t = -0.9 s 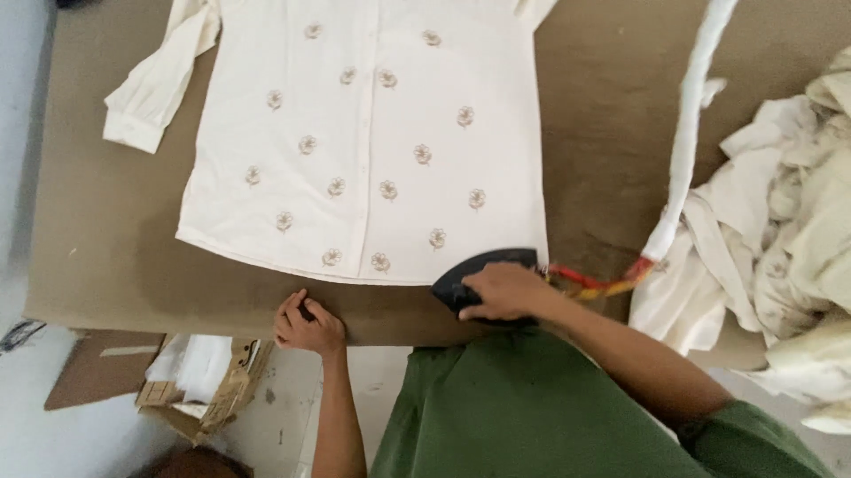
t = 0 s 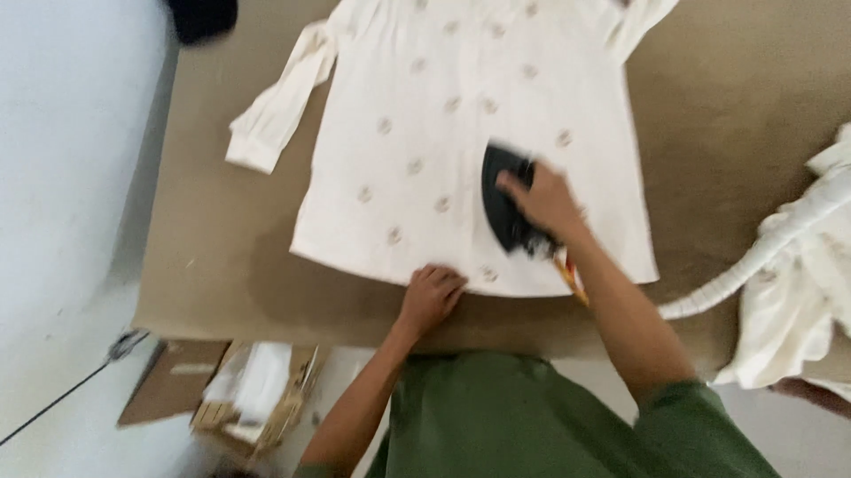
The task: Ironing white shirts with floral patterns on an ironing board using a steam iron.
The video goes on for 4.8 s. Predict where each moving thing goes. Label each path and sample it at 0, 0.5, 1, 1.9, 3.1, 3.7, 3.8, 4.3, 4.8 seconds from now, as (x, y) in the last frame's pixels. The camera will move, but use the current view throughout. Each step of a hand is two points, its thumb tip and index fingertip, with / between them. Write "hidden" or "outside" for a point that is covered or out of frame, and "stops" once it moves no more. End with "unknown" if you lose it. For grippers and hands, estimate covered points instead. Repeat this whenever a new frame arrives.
black steam iron: (513, 199) (475, 185) (443, 287) (350, 272) (328, 257) (424, 276) (425, 259) (429, 158) (358, 267)
white floral shirt: (468, 119) (443, 124) (459, 134) (454, 123) (431, 124) (443, 148) (447, 138) (456, 123) (459, 130)
left hand: (464, 294)/(462, 288) (422, 290)/(421, 289) (307, 247)/(299, 251) (270, 91)/(252, 72) (260, 221)/(262, 236) (310, 154)/(309, 160) (310, 151)/(310, 158) (308, 237)/(306, 237) (290, 197)/(284, 193)
right hand: (496, 180)/(525, 179) (448, 156)/(472, 170) (384, 280)/(413, 271) (289, 275)/(318, 263) (264, 240)/(295, 238) (397, 219)/(409, 243) (402, 201)/(416, 227) (395, 115)/(411, 130) (305, 258)/(337, 250)

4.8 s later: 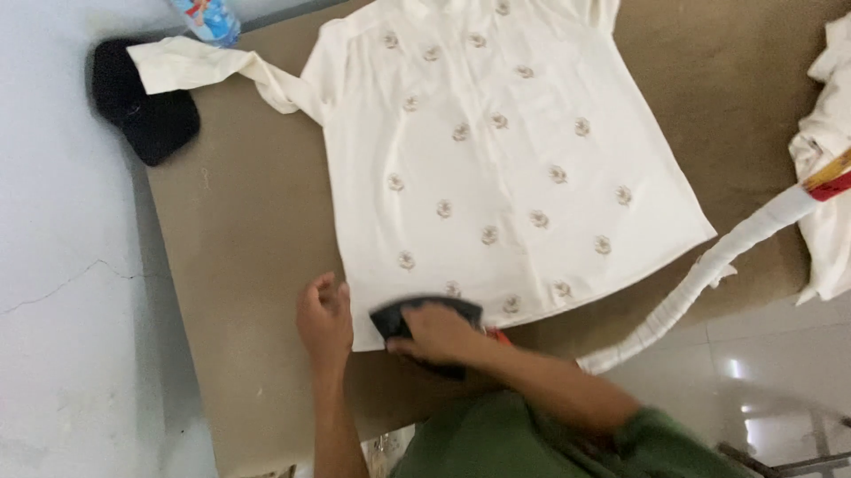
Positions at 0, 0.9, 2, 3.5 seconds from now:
black steam iron: (425, 327) (678, 175) (730, 116) hidden
white floral shirt: (495, 157) (511, 168) (513, 339) outside
left hand: (343, 289)/(330, 285) (560, 298)/(541, 271) (390, 462)/(364, 440) outside
right hand: (388, 348)/(407, 322) (698, 126)/(723, 140) (663, 415)/(685, 398) outside

